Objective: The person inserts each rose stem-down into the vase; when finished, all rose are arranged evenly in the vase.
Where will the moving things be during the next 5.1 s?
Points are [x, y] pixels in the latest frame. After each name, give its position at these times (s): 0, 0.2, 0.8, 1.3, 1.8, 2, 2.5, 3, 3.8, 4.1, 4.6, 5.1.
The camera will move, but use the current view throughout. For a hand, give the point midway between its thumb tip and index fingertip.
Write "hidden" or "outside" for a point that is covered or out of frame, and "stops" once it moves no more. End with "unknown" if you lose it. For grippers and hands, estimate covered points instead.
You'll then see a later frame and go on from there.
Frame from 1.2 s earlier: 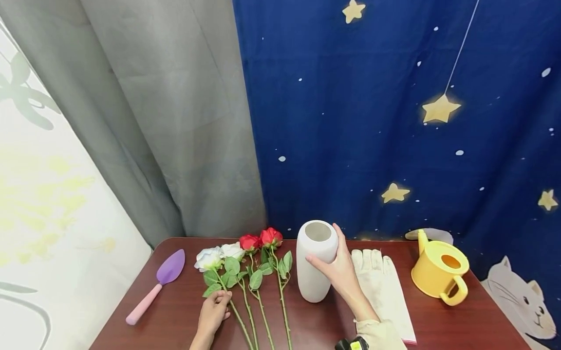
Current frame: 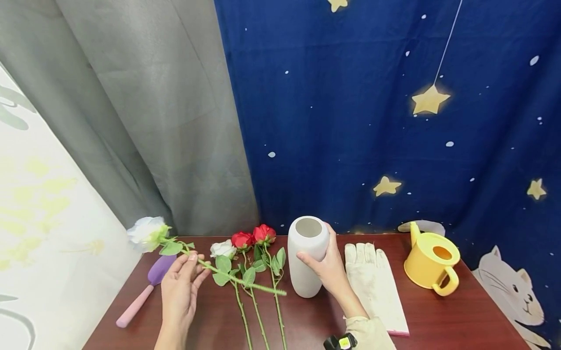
bluish-white rose: [149, 234] [136, 244] [131, 241] [143, 230] [149, 219] [151, 215] [164, 201] [188, 193] [208, 195] [211, 192] [292, 206] [292, 206]
left hand: [191, 254] [186, 248] [195, 230] [210, 218] [219, 214] [222, 212] [237, 208] [256, 211] [272, 216] [275, 216] [276, 244] [229, 296]

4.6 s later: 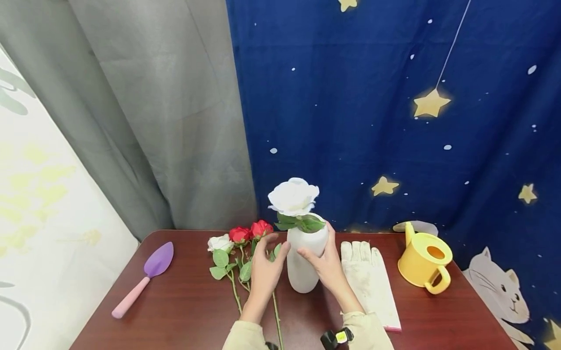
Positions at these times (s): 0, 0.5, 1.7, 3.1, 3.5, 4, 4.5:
cream-white rose: [220, 244] [220, 244] [199, 247] [195, 240] [197, 241] [194, 228] [99, 266]
left hand: [277, 240] [227, 290] [214, 284] [215, 285] [215, 284] [205, 275] [175, 253]
right hand: [306, 234] [306, 233] [306, 233] [313, 236] [318, 234] [313, 235] [311, 233]

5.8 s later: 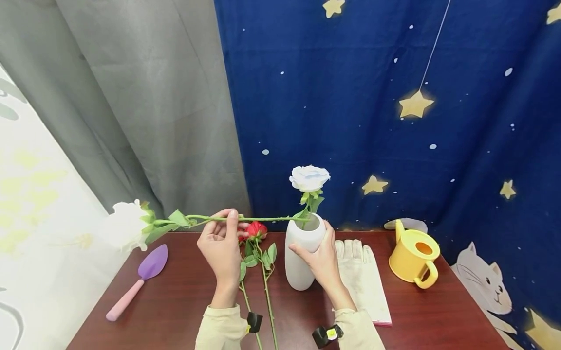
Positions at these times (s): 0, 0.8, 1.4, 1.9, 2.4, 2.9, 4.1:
cream-white rose: [128, 226] [164, 195] [187, 185] [202, 183] [208, 190] [209, 189] [290, 193]
left hand: [229, 211] [253, 206] [266, 208] [274, 209] [281, 216] [269, 205] [264, 243]

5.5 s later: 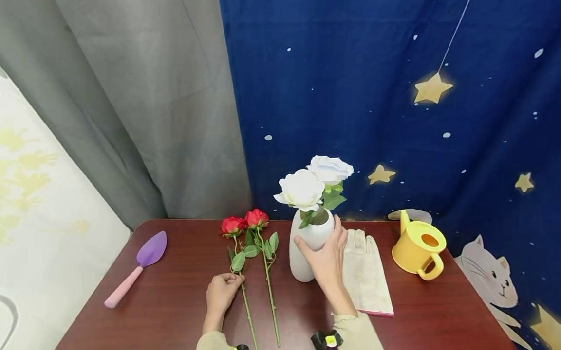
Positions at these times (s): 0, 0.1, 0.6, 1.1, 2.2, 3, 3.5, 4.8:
red rose: [232, 227] [234, 227] [229, 227] [209, 229] [200, 230] [133, 247] [101, 266] [104, 252]
left hand: [238, 281] [236, 281] [230, 282] [225, 279] [229, 270] [211, 233] [212, 230] [234, 220]

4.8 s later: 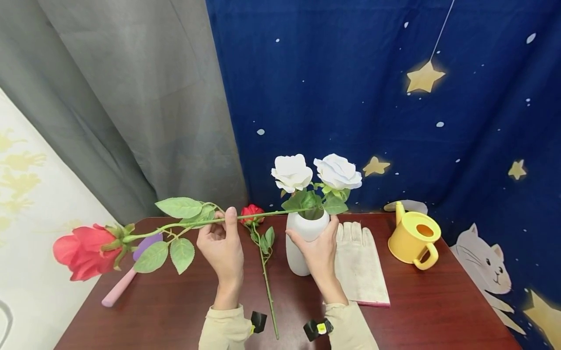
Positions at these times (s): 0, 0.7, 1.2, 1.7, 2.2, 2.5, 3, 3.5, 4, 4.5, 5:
red rose: [89, 252] [100, 243] [137, 220] [156, 185] [176, 162] [229, 154] [241, 151] [241, 152] [256, 167] [305, 173] [309, 180]
left hand: [226, 216] [241, 212] [257, 205] [267, 196] [275, 194] [292, 203] [294, 208] [287, 198] [290, 206] [291, 200] [305, 201]

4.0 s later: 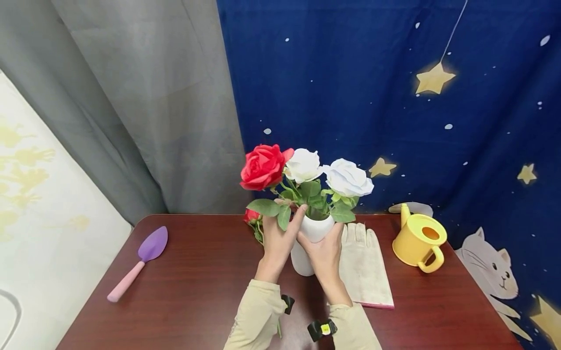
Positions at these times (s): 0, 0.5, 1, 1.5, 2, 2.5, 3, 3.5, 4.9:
red rose: [265, 167] [314, 174] [318, 181] [306, 181] [286, 168] stops
red rose: [252, 216] [252, 216] [252, 216] [252, 216] [252, 216] [259, 214] [257, 213] [255, 218] [199, 212]
left hand: [296, 207] [298, 200] [312, 202] [303, 206] [262, 262] [267, 269] [262, 268] [260, 268] [230, 259]

